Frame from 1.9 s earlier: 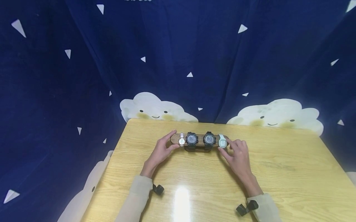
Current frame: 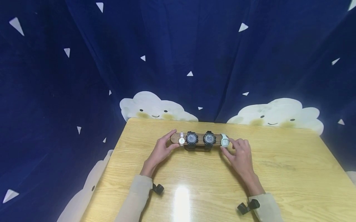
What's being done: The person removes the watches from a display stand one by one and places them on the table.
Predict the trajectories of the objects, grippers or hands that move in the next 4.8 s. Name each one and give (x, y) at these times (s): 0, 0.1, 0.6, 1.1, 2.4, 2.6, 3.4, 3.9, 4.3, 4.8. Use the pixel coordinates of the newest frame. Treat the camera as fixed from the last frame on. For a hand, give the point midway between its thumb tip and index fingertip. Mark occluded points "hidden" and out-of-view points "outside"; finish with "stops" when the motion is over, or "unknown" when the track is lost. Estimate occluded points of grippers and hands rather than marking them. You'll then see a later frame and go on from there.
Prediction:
mint green square watch: (225, 141) (225, 141) (226, 141) (227, 141) (229, 141) (230, 141) (231, 141) (232, 141) (234, 141) (236, 141)
right hand: (226, 144) (226, 144) (227, 144) (228, 144) (230, 143) (231, 143) (233, 143) (235, 143) (236, 143) (238, 142)

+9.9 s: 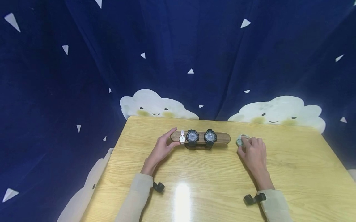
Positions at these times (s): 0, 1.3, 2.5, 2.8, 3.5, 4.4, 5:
mint green square watch: (241, 141) (244, 142) (248, 143) stops
right hand: (243, 142) (244, 143) (239, 140) (237, 139) (232, 140) (225, 140) (219, 141)

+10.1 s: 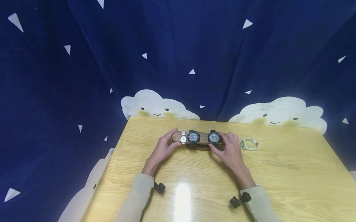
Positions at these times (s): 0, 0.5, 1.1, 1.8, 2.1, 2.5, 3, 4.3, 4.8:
black round digital watch: (214, 138) (215, 138) (216, 138) (218, 138) (219, 138) (220, 138) (222, 138) (225, 138) (226, 139)
right hand: (215, 139) (216, 140) (217, 139) (219, 140) (220, 140) (221, 140) (222, 140) (226, 140) (227, 140)

